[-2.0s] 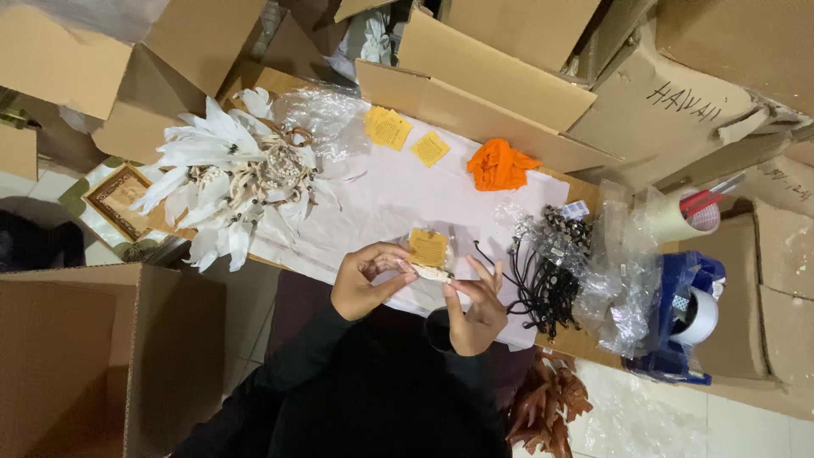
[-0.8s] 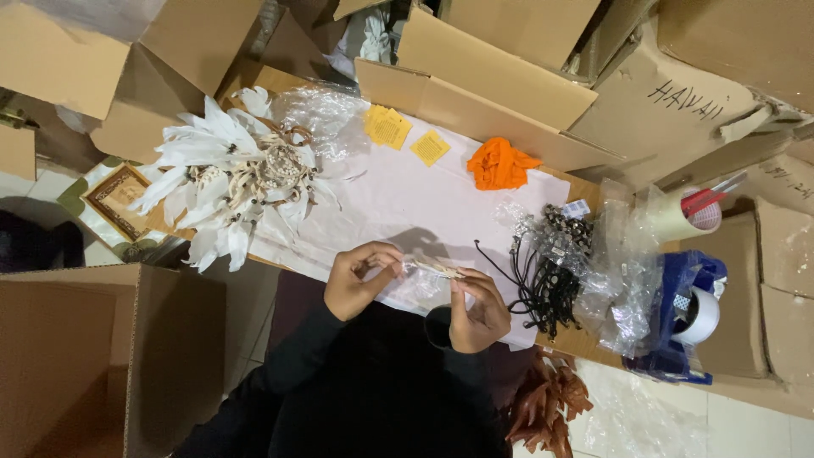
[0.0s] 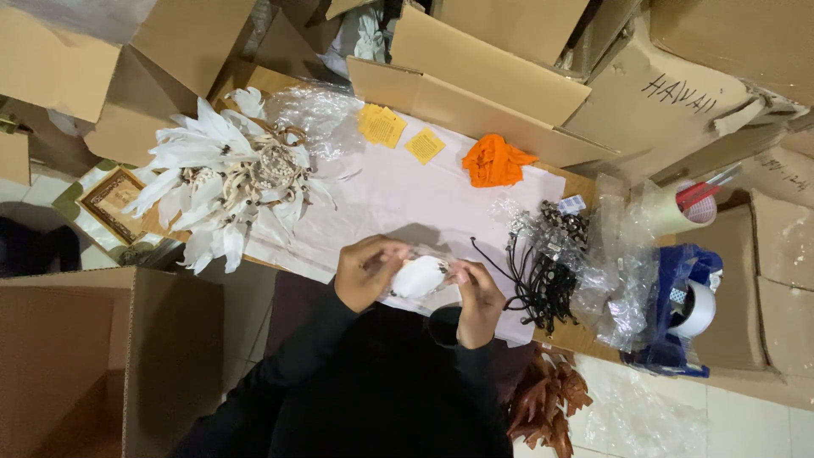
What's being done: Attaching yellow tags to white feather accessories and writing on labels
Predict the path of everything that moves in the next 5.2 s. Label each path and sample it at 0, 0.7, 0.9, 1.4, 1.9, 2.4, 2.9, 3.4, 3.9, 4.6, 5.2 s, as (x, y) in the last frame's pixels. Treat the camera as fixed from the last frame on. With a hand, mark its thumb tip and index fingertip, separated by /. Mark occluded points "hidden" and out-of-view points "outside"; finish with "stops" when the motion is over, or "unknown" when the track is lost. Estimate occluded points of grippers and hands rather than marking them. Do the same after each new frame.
left hand: (405, 255)/(411, 248) (400, 253)/(412, 244) (399, 249)/(410, 240) (397, 250)/(410, 249) (393, 252)/(407, 251) (393, 254)/(404, 256) (393, 253)/(403, 255) (395, 254)/(403, 258) (394, 250)/(404, 254) (403, 261)/(399, 258) (398, 253)/(390, 245)
right hand: (460, 271)/(457, 264) (437, 257)/(436, 249) (439, 257)/(438, 247) (443, 262)/(436, 257) (442, 260)/(434, 260) (444, 257)/(434, 258) (447, 256)/(438, 252) (445, 255)/(436, 258) (445, 257)/(435, 261) (420, 257)/(431, 260) (424, 258)/(438, 253)

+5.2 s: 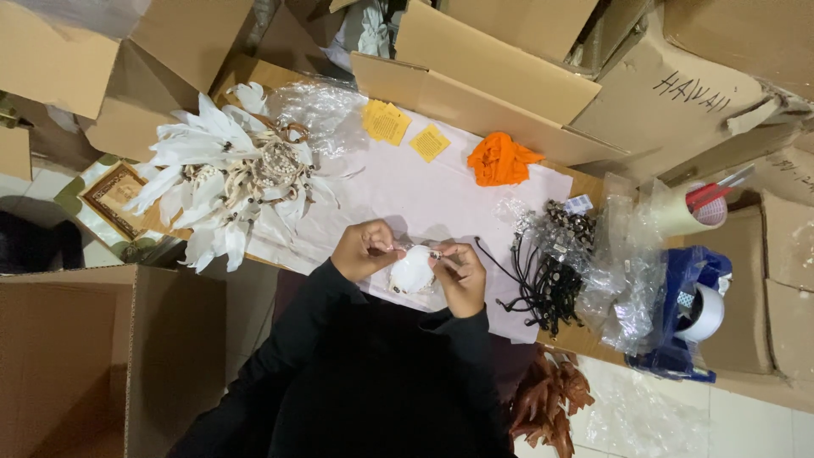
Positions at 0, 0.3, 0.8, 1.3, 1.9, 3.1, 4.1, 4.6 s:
bagged white feather accessory with yellow tag: (412, 271) (413, 268) (413, 262) (408, 264) (418, 254) (409, 252) stops
left hand: (401, 254)/(392, 246) (396, 252)/(386, 236) (396, 244)/(391, 227) (396, 243)/(391, 223) (403, 259)/(398, 218) (409, 261)/(394, 258) (398, 255)/(396, 237) (399, 259)/(398, 244)
right hand: (427, 259)/(442, 254) (439, 260)/(453, 248) (449, 259)/(455, 247) (431, 261)/(450, 243) (438, 260)/(460, 251) (415, 258)/(432, 237) (414, 257)/(426, 244) (412, 260)/(423, 248)

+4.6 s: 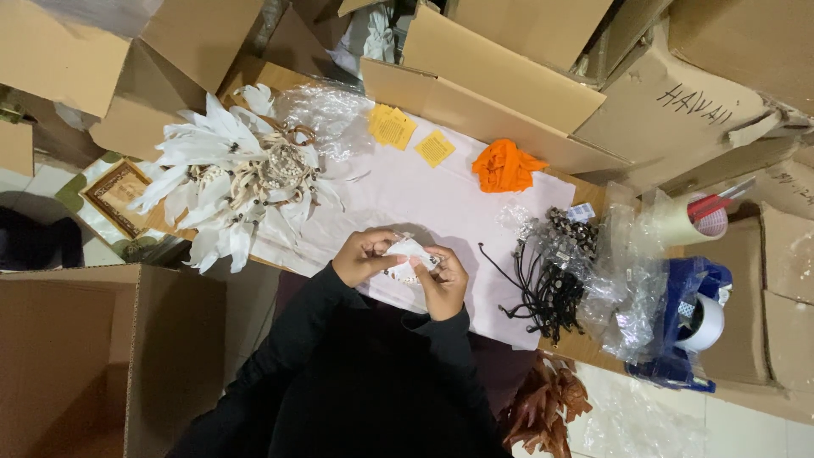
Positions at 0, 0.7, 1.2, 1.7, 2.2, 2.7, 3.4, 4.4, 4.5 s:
left hand: (403, 264)/(402, 249) (404, 262)/(404, 238) (404, 264)/(404, 245) (405, 265)/(404, 243) (404, 249)/(403, 254) (402, 242)/(402, 247) (399, 245)/(399, 243) (415, 275)/(412, 230) (416, 267)/(415, 231)
right hand: (416, 265)/(427, 253) (421, 261)/(433, 245) (424, 253)/(428, 251) (424, 254)/(429, 252) (414, 256)/(420, 253) (409, 257)/(423, 243) (397, 257)/(410, 247) (415, 258)/(418, 256) (411, 257)/(411, 252)

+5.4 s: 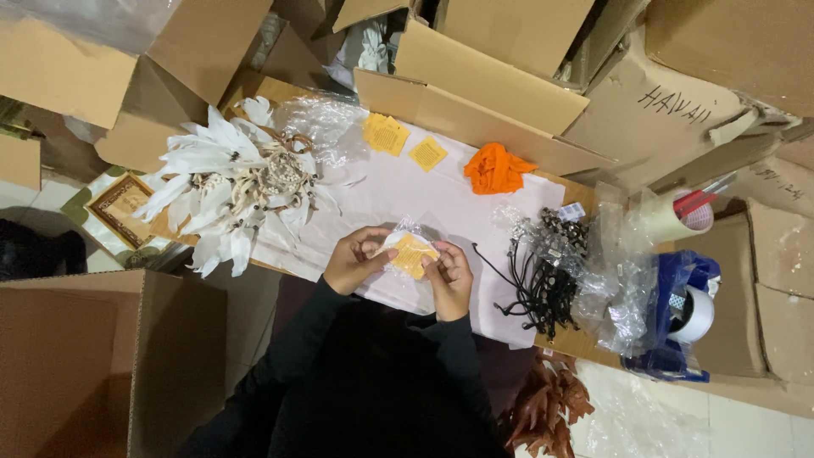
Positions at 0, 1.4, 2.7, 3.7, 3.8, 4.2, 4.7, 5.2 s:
bagged white feather accessory with yellow tag: (412, 253) (599, 233) (499, 214) stops
bunch of clear plastic bags: (616, 271) (616, 271) (621, 262) (647, 251) (643, 248) (648, 251) (688, 259) (636, 267)
left hand: (392, 253)/(388, 236) (422, 276)/(421, 262) (427, 290)/(432, 268) (477, 303)/(480, 268) (477, 305)/(479, 271) (473, 303)/(476, 270) (474, 306)/(477, 271) (490, 338)/(508, 299)
right hand: (425, 258)/(437, 242) (598, 258)/(658, 255) (540, 250)/(547, 230) (582, 301)/(622, 287) (586, 305)/(624, 291) (598, 300)/(622, 290) (704, 219)/(707, 193) (641, 249)/(657, 225)

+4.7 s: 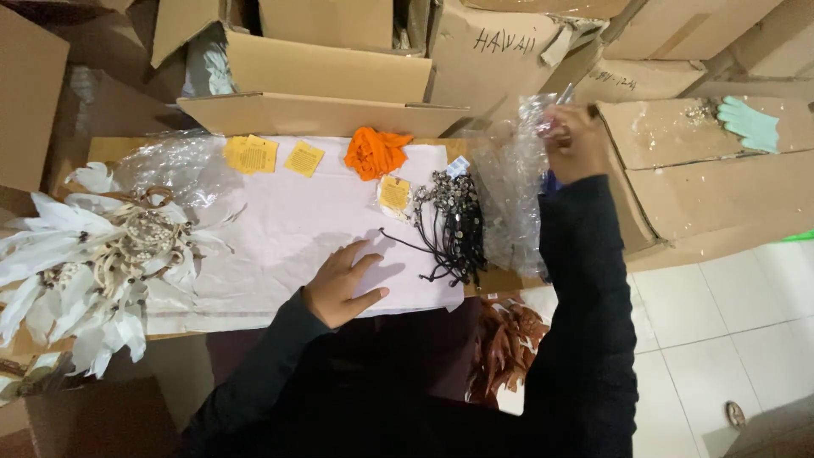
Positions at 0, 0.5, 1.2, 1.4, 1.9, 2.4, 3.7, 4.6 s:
bunch of clear plastic bags: (516, 184) (484, 202) stops
left hand: (387, 292)/(381, 258) (409, 316)/(413, 274) (480, 421)/(453, 410) (457, 407)/(433, 399) (118, 47)/(126, 67) outside (152, 252)/(150, 229) (52, 220)/(39, 212)
right hand: (551, 139)/(544, 116) (518, 182)/(523, 157) outside (477, 19)/(471, 23) outside/(136, 441) (353, 450)/(346, 440) (305, 210)/(305, 201) (315, 206)/(316, 196)

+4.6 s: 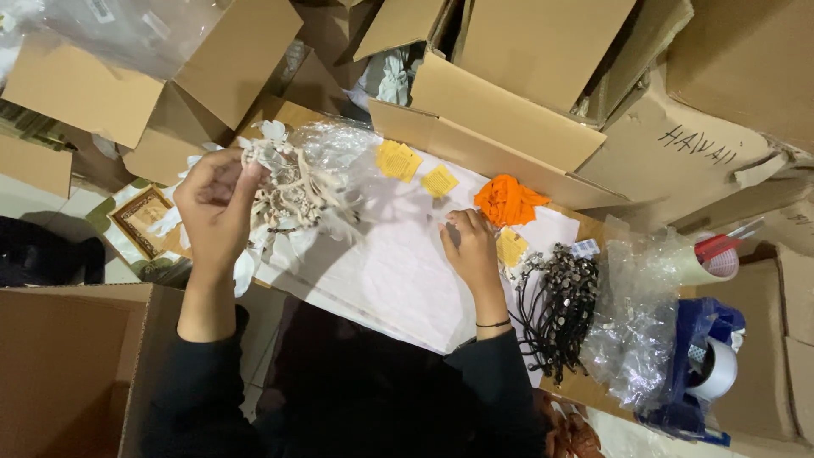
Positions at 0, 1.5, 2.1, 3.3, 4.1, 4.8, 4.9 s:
small white feather dreamcatcher: (290, 178) (425, 222) (418, 221) (424, 247) (431, 236) (430, 226) (429, 220)
orange cloth: (507, 201) (507, 201) (507, 201) (447, 220) (468, 214) stops
left hand: (264, 168)/(258, 158) (418, 206)/(426, 207) (415, 198)/(419, 205) (432, 238)/(436, 229) (425, 227)/(433, 214) (425, 219)/(429, 207) (423, 214)/(426, 200)
right hand: (442, 229)/(447, 221) (446, 219)/(451, 207) (459, 216)/(469, 205) (458, 215)/(462, 206) (478, 208)/(487, 203) (486, 217)/(501, 212) (479, 217)/(494, 206)

